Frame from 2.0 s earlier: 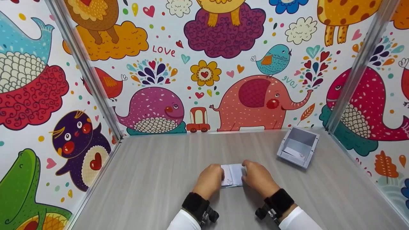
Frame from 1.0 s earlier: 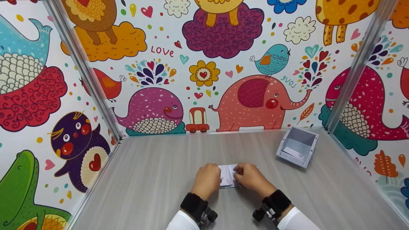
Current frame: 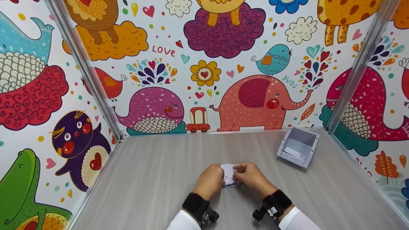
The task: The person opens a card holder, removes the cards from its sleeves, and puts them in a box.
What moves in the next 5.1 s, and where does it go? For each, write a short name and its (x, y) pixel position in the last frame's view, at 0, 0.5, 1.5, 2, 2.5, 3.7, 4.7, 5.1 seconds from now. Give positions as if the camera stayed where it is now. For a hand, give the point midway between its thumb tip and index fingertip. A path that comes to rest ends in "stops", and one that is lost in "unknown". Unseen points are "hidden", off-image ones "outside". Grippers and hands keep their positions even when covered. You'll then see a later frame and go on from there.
white printed card: (228, 174) (229, 174) (233, 170) (254, 154) (288, 147) (288, 152) (291, 153) (293, 153)
right hand: (233, 176) (234, 177) (239, 173) (260, 157) (292, 148) (293, 160) (274, 154) (249, 166)

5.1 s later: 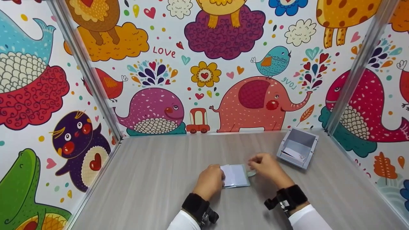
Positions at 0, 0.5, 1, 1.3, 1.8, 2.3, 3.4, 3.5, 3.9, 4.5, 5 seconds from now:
right hand: (249, 167) (241, 181) (242, 181) (241, 181) (238, 179) (232, 183) (242, 176) (242, 176) (242, 178) (232, 177) (233, 179)

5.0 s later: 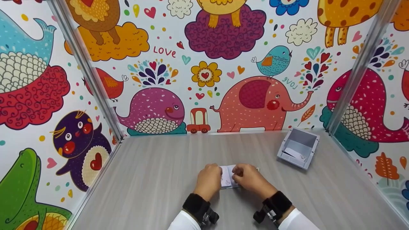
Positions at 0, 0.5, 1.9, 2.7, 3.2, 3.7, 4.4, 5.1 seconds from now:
white printed card: (226, 176) (228, 176) (230, 174) (230, 172) (239, 168) (265, 149) (292, 150) (289, 152)
right hand: (233, 179) (235, 178) (235, 175) (233, 176) (244, 171) (271, 155) (299, 155) (293, 163)

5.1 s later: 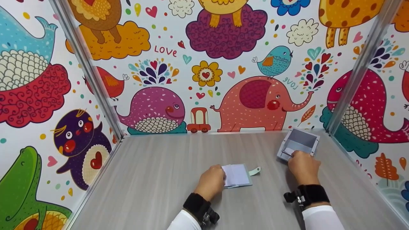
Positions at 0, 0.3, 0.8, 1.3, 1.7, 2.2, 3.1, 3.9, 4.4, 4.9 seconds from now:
right hand: (293, 163) (292, 160) (290, 159) (264, 159) (242, 173) (239, 178) (240, 178) (236, 179) (237, 182) (239, 173)

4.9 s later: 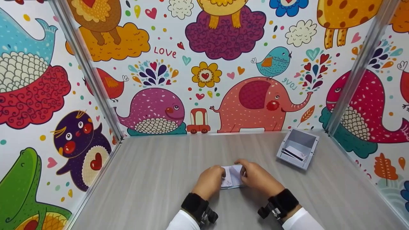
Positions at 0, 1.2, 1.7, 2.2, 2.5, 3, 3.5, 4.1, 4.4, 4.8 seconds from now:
white printed card: (227, 178) (227, 177) (227, 177) (229, 177) (229, 176) (230, 175) (231, 174) (239, 171) (248, 164) (270, 151)
right hand: (239, 174) (245, 175) (234, 180) (235, 179) (235, 178) (236, 177) (234, 176) (243, 172) (253, 165) (275, 154)

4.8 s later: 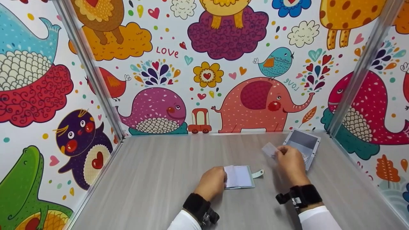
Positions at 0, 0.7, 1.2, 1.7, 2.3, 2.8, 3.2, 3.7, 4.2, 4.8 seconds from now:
white printed card: (271, 151) (292, 150) (290, 153) (289, 154) (292, 155) stops
right hand: (277, 154) (300, 155) (295, 162) (293, 163) (286, 155) (263, 161) (249, 171) (238, 180) stops

